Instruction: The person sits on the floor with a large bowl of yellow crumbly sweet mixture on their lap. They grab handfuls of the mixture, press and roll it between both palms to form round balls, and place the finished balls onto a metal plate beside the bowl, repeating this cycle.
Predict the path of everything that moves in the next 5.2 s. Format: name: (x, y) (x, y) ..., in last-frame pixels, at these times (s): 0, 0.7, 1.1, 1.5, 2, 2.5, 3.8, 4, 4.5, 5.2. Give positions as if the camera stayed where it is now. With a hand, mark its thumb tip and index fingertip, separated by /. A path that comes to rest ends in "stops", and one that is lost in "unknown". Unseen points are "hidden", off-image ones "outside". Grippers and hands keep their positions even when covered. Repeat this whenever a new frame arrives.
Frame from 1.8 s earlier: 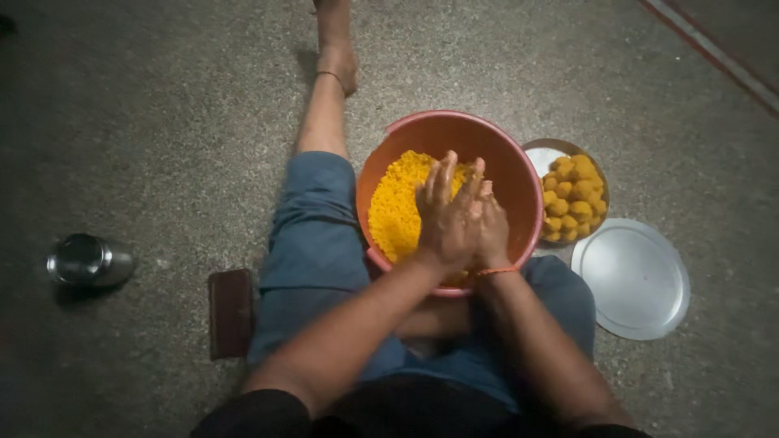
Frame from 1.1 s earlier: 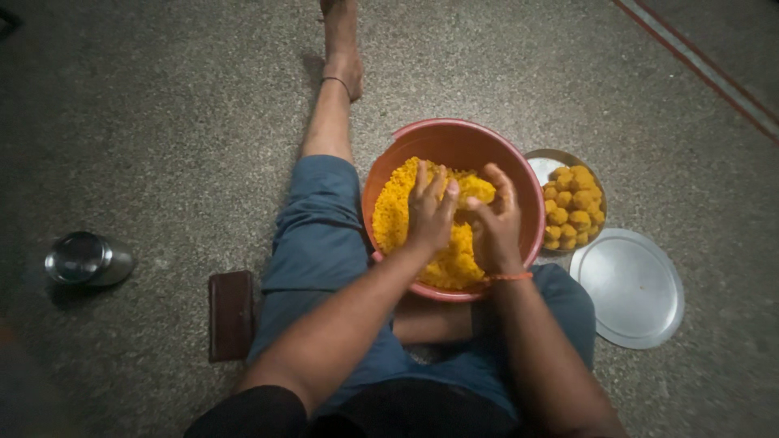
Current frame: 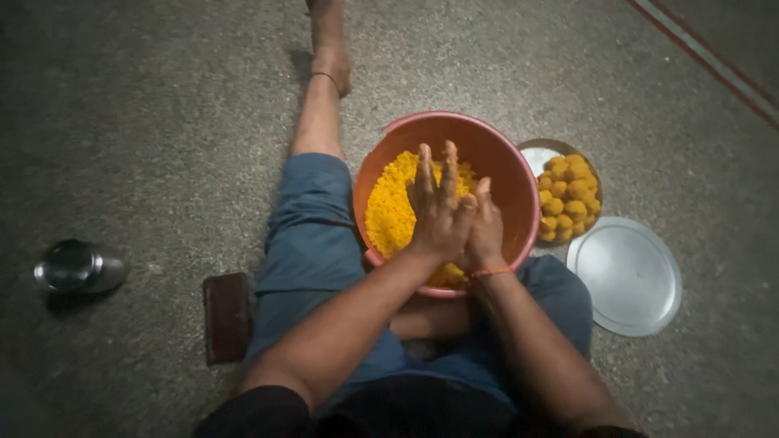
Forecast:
yellow sweet ball: (463, 213) (457, 201) (429, 191) (426, 197) (414, 177) (419, 187) (406, 164) (405, 165) (403, 152) (423, 155)
yellow sweet ball: hidden hidden (454, 199) (452, 204) (474, 190) (455, 199) (493, 179) (493, 179) (473, 151) (491, 169)
left hand: (474, 201)/(449, 154) (462, 191)/(445, 149) (435, 164)/(436, 163) (429, 157)/(434, 158) (433, 154)/(436, 158) (436, 159)/(442, 180) (424, 131)/(419, 161) (426, 131)/(415, 169) (401, 120)/(412, 135) (419, 134)/(431, 135)
right hand: (488, 186)/(461, 187) (474, 177)/(455, 196) (426, 201)/(435, 169) (426, 217)/(430, 193) (449, 189)/(459, 184) (424, 207)/(432, 184) (465, 160)/(477, 171) (471, 159)/(475, 178) (471, 155)/(471, 135) (478, 159)/(476, 167)

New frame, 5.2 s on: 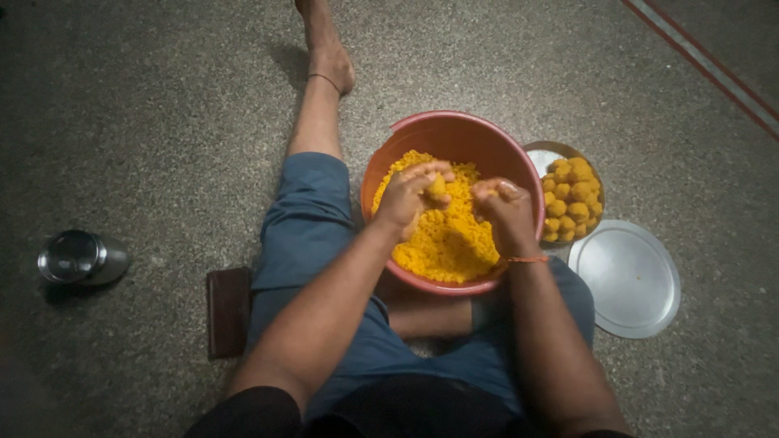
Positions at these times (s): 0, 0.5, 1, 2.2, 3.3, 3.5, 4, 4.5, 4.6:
yellow sweet ball: (435, 186) (424, 187) (422, 196) (416, 195) (431, 196) (419, 178) (419, 187) (428, 184) (425, 175)
yellow sweet ball: (497, 201) (483, 200) (506, 203) (484, 201) (481, 200) (483, 201) (503, 195) (479, 215) (463, 233)
left hand: (431, 168)/(442, 169) (439, 171)/(439, 176) (446, 171)/(430, 196) (424, 156)/(418, 185) (453, 192)/(452, 148) (437, 164)/(439, 151) (443, 159)/(426, 187) (431, 167)/(436, 164) (426, 157)/(430, 156)
right hand: (485, 190)/(483, 198) (464, 202)/(461, 192) (519, 168)/(505, 190) (462, 204)/(465, 195) (458, 204)/(458, 174) (464, 206)/(460, 185) (484, 177)/(497, 191) (463, 217)/(455, 205) (449, 231)/(448, 229)

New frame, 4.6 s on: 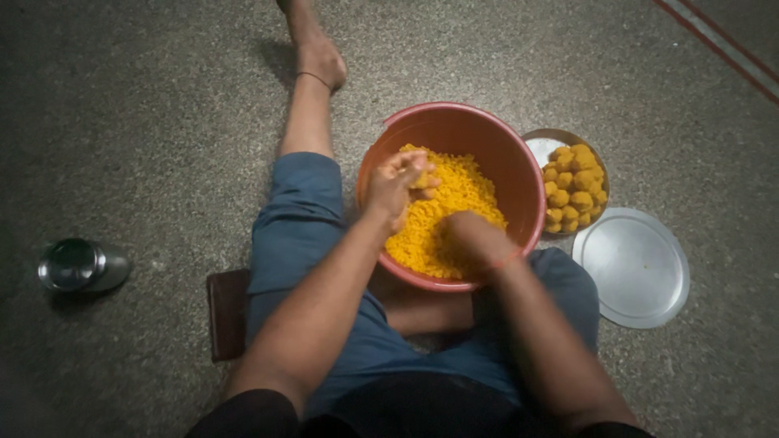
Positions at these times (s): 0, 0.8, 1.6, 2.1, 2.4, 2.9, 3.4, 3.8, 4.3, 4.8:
yellow sweet ball: (461, 235) (475, 200) (490, 174) (493, 193) (474, 190) (491, 193) (483, 174) (496, 191) (489, 185) (476, 178)
left hand: (419, 161)/(424, 160) (416, 151)/(417, 172) (418, 149)/(417, 178) (425, 151)/(417, 179) (418, 150)/(424, 145) (426, 153)/(417, 187) (422, 159)/(433, 159) (436, 160)/(421, 190) (423, 150)/(420, 175) (424, 165)/(430, 163)
right hand: (446, 233)/(446, 231) (452, 204)/(461, 196) (496, 163)/(481, 158) (488, 167)/(481, 189) (456, 200)/(459, 193) (475, 169)/(478, 197) (489, 167)/(481, 159) (500, 155)/(490, 188) (496, 158)/(486, 171) (478, 177)/(473, 165)

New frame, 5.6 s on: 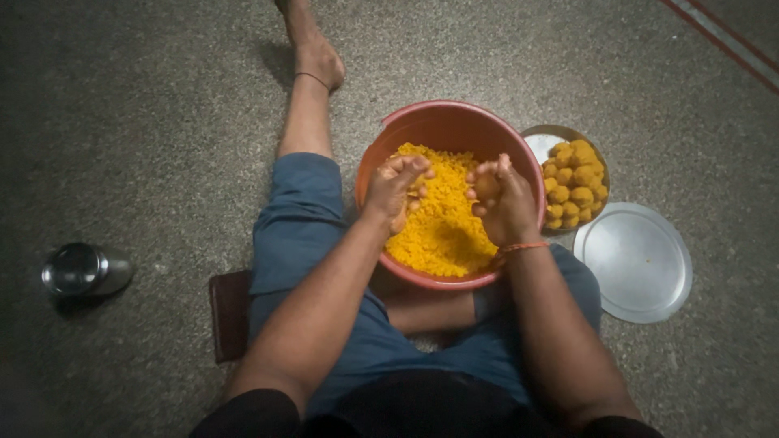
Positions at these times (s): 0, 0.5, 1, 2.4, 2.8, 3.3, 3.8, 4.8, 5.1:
yellow sweet ball: (411, 183) (385, 170) (470, 135) (568, 134) hidden hidden hidden hidden hidden
yellow sweet ball: (487, 186) (446, 169) hidden hidden hidden hidden hidden hidden hidden
yellow sweet ball: hidden hidden hidden hidden hidden hidden hidden (395, 140) (428, 120)
left hand: (417, 156)/(420, 169) (381, 158)/(392, 152) (379, 127)/(404, 115) (385, 118)/(391, 120) (396, 114)/(409, 121) (365, 78)/(388, 80) (376, 83)/(389, 90) (378, 121)/(393, 121) (447, 91)/(449, 94)
right hand: (502, 159)/(489, 172) (451, 158)/(442, 154) (453, 147)/(459, 126) (567, 133)/(574, 119) (570, 97)/(573, 88) (400, 156)/(416, 122) (429, 171)/(440, 169) (407, 119)/(411, 107) (443, 94)/(417, 96)

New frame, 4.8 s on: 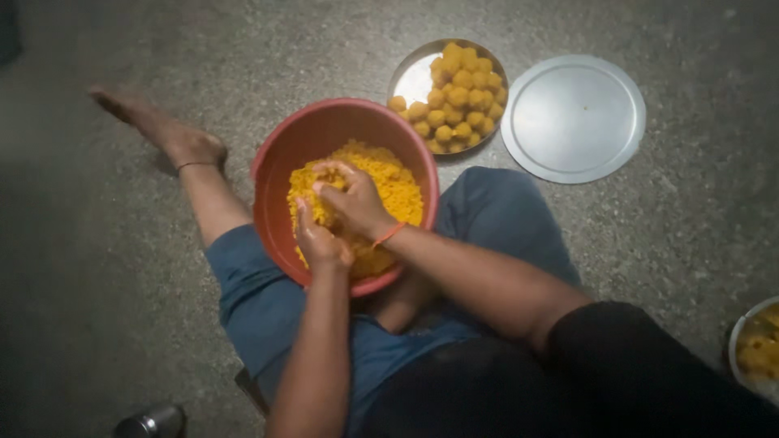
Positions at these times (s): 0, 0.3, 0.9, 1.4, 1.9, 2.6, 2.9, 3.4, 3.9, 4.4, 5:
yellow sweet ball: (326, 204) (335, 180) (337, 163) (308, 125) (287, 80) (277, 120) (275, 124) (257, 102) (249, 117) (240, 119) (247, 122)
left hand: (303, 201)/(316, 187) (328, 156)/(335, 150) (330, 121)/(333, 139) (285, 97)/(261, 67) (231, 112)/(184, 79) (264, 105)/(239, 78) (239, 96)/(201, 58) (215, 104)/(181, 86) (225, 101)/(179, 72) (219, 98)/(173, 77) (235, 112)/(261, 110)
right hand: (321, 187)/(318, 171) (333, 146)/(316, 161) (347, 129)/(323, 143) (311, 89)/(298, 107) (262, 84)/(279, 98) (281, 87)/(262, 96) (290, 83)/(280, 109) (259, 76)/(239, 79) (258, 61)/(248, 96) (246, 78)/(235, 104) (245, 139)/(240, 103)

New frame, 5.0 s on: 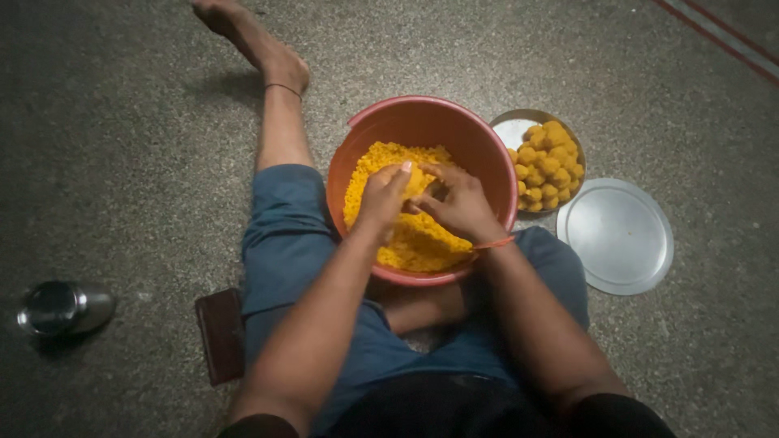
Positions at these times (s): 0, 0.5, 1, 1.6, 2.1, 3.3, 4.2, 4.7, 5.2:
yellow sweet ball: (413, 183) (401, 194) (381, 189) (394, 199) (400, 184) (373, 184) (381, 180) (385, 200) (362, 182)
yellow sweet ball: hidden (433, 187) (456, 194) (429, 208) (451, 186) (436, 174) (444, 176) (421, 192) (438, 181)
left hand: (406, 168)/(418, 173) (386, 157)/(406, 161) (376, 147)/(390, 174) (402, 154)/(410, 190) (390, 156)/(407, 170) (368, 153)/(381, 166) (376, 164)/(386, 156) (402, 171)/(400, 155) (374, 161)/(375, 160)
right hand: (413, 202)/(422, 170) (423, 199)/(421, 178) (420, 186)/(440, 192) (402, 213)/(406, 204) (429, 192)/(431, 163) (423, 170)/(422, 162) (415, 179)/(429, 171) (396, 204)/(398, 191) (418, 186)/(420, 180)

